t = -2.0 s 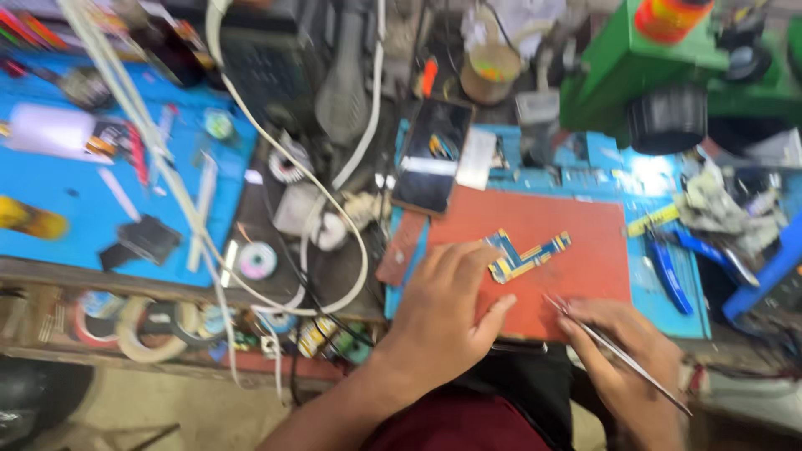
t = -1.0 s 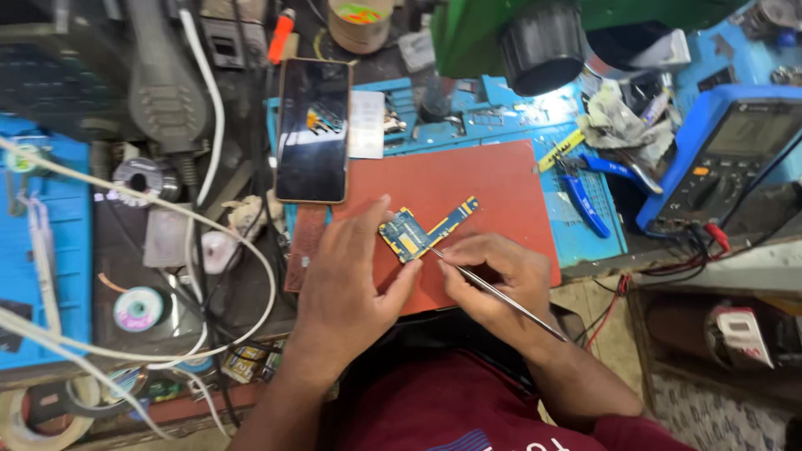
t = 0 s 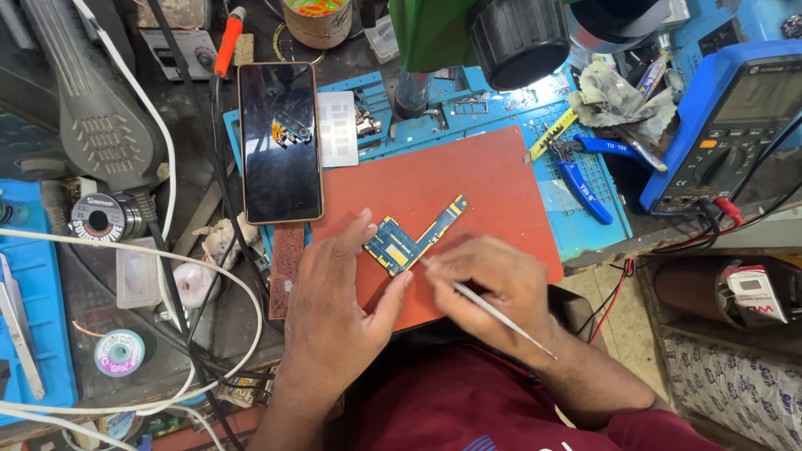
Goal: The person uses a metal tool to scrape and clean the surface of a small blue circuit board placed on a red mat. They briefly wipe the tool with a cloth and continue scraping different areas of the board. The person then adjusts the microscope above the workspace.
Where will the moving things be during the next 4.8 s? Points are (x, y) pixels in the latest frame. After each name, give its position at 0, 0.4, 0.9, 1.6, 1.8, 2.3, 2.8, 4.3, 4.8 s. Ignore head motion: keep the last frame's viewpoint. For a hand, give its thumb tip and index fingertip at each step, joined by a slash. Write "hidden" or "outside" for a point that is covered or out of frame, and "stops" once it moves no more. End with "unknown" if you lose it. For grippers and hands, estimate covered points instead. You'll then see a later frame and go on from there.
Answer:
small blue L-shaped circuit board: (399, 246) (405, 262) (398, 269) (401, 268) (403, 267) (404, 267) (405, 268) (410, 272) (415, 269)
metal tweezers: (489, 308) (515, 260) (524, 270) (517, 271) (516, 265) (515, 268) (516, 255) (522, 240) (499, 256)
left hand: (405, 280)/(367, 216) (400, 287)/(389, 211) (399, 282)/(391, 201) (400, 281)/(393, 204) (399, 280)/(393, 204) (399, 280)/(393, 207) (397, 281)/(394, 208) (397, 276)/(397, 206) (391, 281)/(389, 211)
right hand: (436, 280)/(439, 268) (458, 269)/(459, 255) (462, 274)/(461, 264) (461, 267)/(457, 259) (458, 265)/(455, 256) (458, 266)/(455, 257) (460, 263)/(457, 254) (457, 247)/(452, 236) (442, 263)/(437, 254)

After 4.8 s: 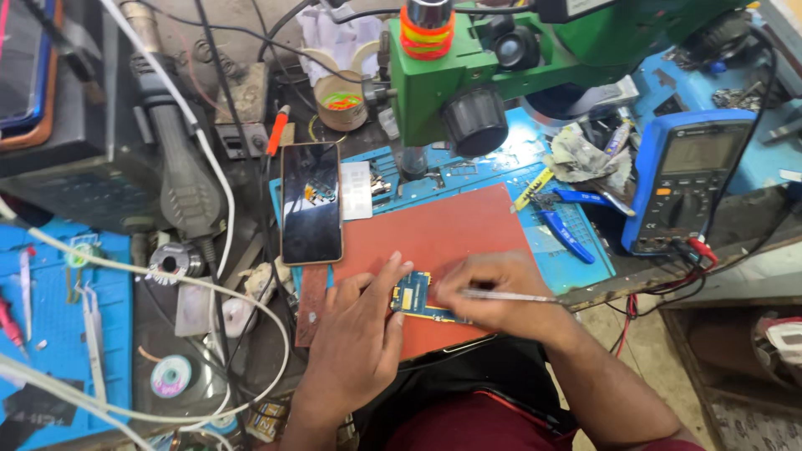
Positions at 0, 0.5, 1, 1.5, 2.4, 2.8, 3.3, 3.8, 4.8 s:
metal tweezers: (499, 296) (496, 300) (503, 290) (497, 289) (500, 296) (501, 286) (502, 302) (495, 235) (481, 257)
green stereo microscope: (576, 50) (576, 50) (576, 50) (576, 50) (576, 50) (576, 50) (576, 50) (576, 50) (567, 35)
left hand: (401, 319)/(398, 255) (403, 315)/(401, 253) (404, 318)/(399, 252) (403, 318)/(399, 254) (405, 316)/(403, 253) (403, 316)/(402, 255) (403, 315)/(403, 255) (403, 315)/(409, 253) (341, 191)/(325, 159)
right hand: (448, 303)/(443, 295) (455, 298)/(452, 289) (453, 298)/(448, 289) (450, 298)/(447, 288) (455, 301)/(450, 292) (455, 294)/(452, 287) (452, 299)/(450, 291) (494, 276)/(503, 250) (547, 111)/(553, 42)

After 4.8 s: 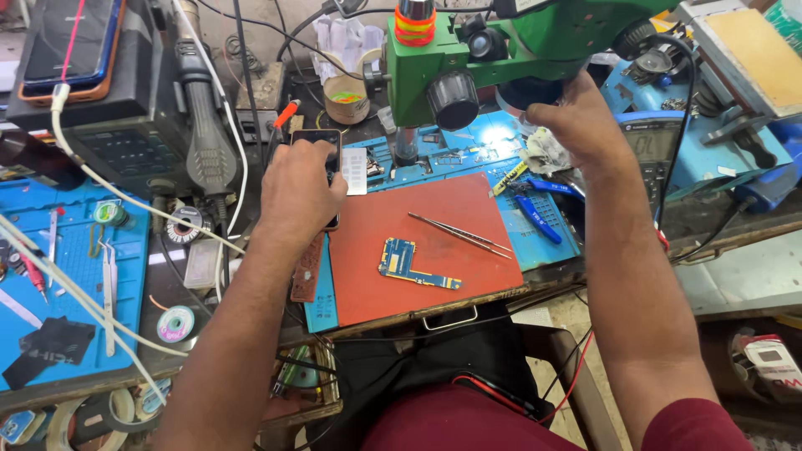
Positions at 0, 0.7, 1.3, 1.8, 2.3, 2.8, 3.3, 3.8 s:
metal tweezers: (461, 234) (461, 234) (461, 234) (461, 234) (461, 234) (461, 234) (453, 228) (482, 206)
smartphone in brown case: (316, 175) (316, 173) (315, 178) (313, 213) (233, 358) (245, 379) (353, 325) (413, 236)
green stereo microscope: (539, 50) (579, 65) (575, 91) (419, 141) (263, 97) (243, 52) (235, 62) (235, 62)
left hand: (340, 180)/(328, 151) (353, 171)/(351, 158) (348, 200)/(302, 153) (346, 236)/(303, 207) (251, 391)/(198, 362) (231, 399)/(249, 325) (352, 334)/(345, 270) (425, 243)/(391, 197)
right hand: (525, 116)/(530, 59) (508, 157)/(541, 103) (493, 200)/(523, 148) (437, 277)/(447, 238) (344, 260)/(338, 201) (302, 240)/(288, 177) (463, 239)/(456, 224) (464, 256)/(432, 227)

